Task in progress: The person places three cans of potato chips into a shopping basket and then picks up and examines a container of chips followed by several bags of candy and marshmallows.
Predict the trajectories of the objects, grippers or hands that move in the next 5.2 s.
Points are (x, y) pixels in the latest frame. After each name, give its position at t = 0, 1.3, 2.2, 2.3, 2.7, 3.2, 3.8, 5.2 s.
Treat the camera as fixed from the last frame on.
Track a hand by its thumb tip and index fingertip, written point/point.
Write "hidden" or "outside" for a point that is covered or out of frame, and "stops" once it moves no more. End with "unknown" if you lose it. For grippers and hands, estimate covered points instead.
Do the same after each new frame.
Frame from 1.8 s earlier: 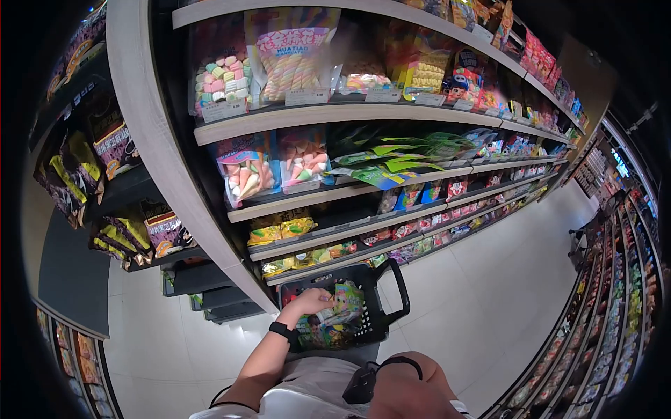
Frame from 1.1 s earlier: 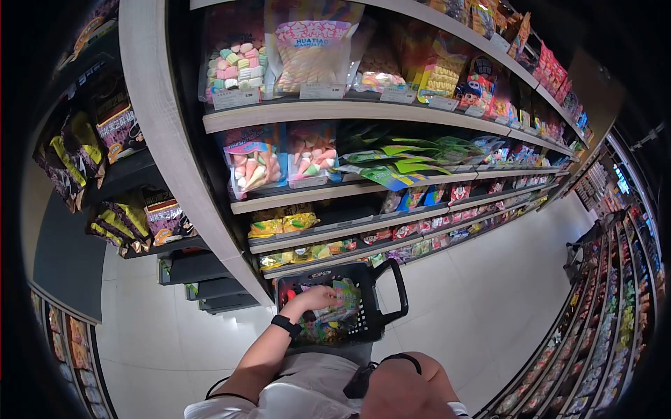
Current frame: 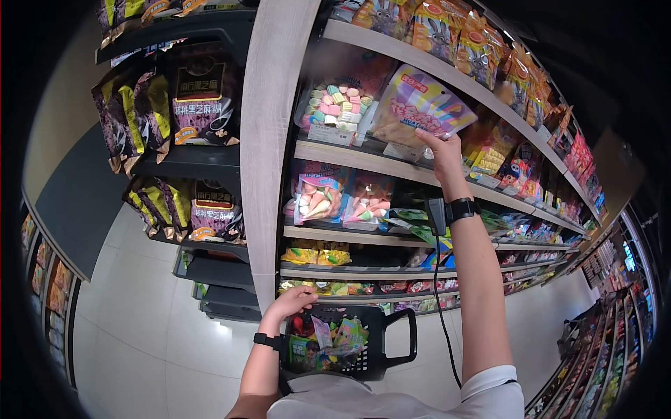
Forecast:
purple Huatiao marshmallow bag: (417, 113) (389, 263) (377, 267) (378, 265) (373, 251) (356, 256) (367, 267) (343, 341)
left hand: (316, 297)/(316, 294) (368, 314)/(369, 302) (357, 293)/(361, 277) (356, 289)/(362, 276) (345, 274)/(367, 264) (350, 284)/(351, 270) (352, 280)/(359, 278) (373, 301)/(373, 298)
right hand: (419, 132)/(424, 124) (405, 312)/(410, 280) (397, 325)/(403, 283) (397, 324)/(403, 282) (406, 291)/(399, 278) (385, 294)/(367, 293) (384, 314)/(391, 290) (369, 387)/(370, 381)

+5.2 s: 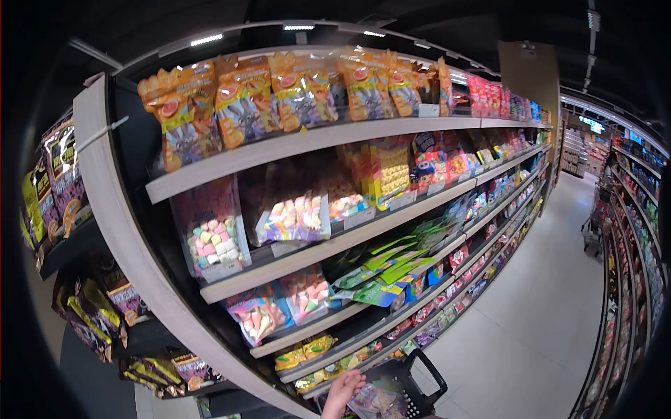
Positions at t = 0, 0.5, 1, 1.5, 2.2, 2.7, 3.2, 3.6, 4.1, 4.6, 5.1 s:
pastel twisted marshmallow bag: (294, 216) (300, 213) (262, 208) (284, 220) (275, 216) stops
black shopping basket: (384, 396) (384, 396) (384, 396) (384, 396) (397, 396) (393, 390) (392, 390) (394, 391) (400, 386) (401, 386) (419, 366)
red mushroom gummy bag: (429, 160) (429, 160) (429, 160) (429, 160) (429, 160) (429, 160) (429, 160) (428, 160) (428, 160) (454, 154) (471, 215)
left hand: (357, 377)/(358, 373) (336, 230)/(324, 209) (293, 204)/(283, 207) (352, 220)/(333, 203) (443, 368)/(415, 372) (421, 347)/(416, 353) (420, 350)/(411, 353) (419, 350)/(410, 354) (422, 347)/(415, 351) (420, 349)/(413, 352) (439, 326)/(419, 326)
right hand: outside outside outside (499, 411)/(497, 412) (524, 384)/(522, 386) (520, 348)/(518, 350) (481, 198)/(475, 187) (450, 170)/(448, 157) (444, 154)/(442, 155) (471, 149)/(471, 152) (497, 213)/(497, 215)

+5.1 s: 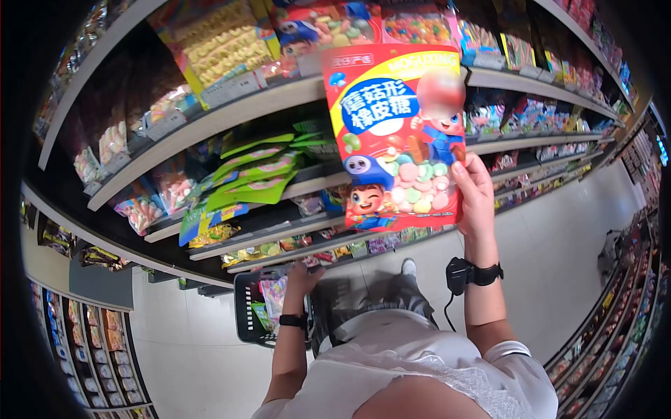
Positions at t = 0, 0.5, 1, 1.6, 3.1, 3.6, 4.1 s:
black shopping basket: (270, 307) (289, 306) (289, 306) (289, 306) (274, 303) stops
red mushroom gummy bag: (398, 136) (396, 174) (427, 181) (427, 199) (286, 306) stops
pink jelly bean bag: (418, 21) (418, 21) (418, 21) (418, 21) (418, 21) (417, 15) (426, 7)
left hand: (323, 271)/(302, 257) (383, 224)/(383, 207) (366, 215)/(392, 203) (410, 231)/(406, 211) (311, 312)/(302, 318) (308, 309)/(307, 315) (309, 311)/(308, 313)
right hand: (456, 163)/(456, 167) (440, 213)/(441, 201) (444, 226)/(421, 203) (387, 255)/(392, 271) (432, 182)/(421, 158) (438, 24)/(446, 16) (449, 4)/(448, 2)

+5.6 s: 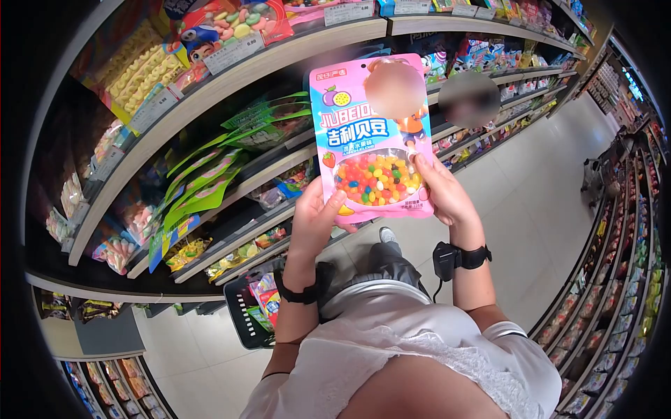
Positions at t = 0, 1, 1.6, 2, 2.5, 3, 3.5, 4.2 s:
black shopping basket: (260, 308) (260, 308) (260, 308) (260, 308) (260, 308) (260, 308) (260, 308) (263, 285)
pink jelly bean bag: (372, 139) (356, 133) (350, 159) (349, 164) (353, 167) (344, 179) (213, 293) (268, 290)
left hand: (343, 192)/(345, 173) (332, 198)/(337, 186) (342, 206)/(344, 196) (342, 196)/(345, 189) (339, 197)/(347, 193) (330, 221)/(331, 211) (227, 319)/(221, 323) (289, 302)/(279, 292)
right hand: (418, 153)/(399, 144) (411, 164)/(389, 159) (347, 223)/(342, 234) (340, 224)/(345, 240) (342, 230)/(346, 242) (333, 241)/(339, 254) (366, 219)/(357, 226) (420, 59)/(413, 58)

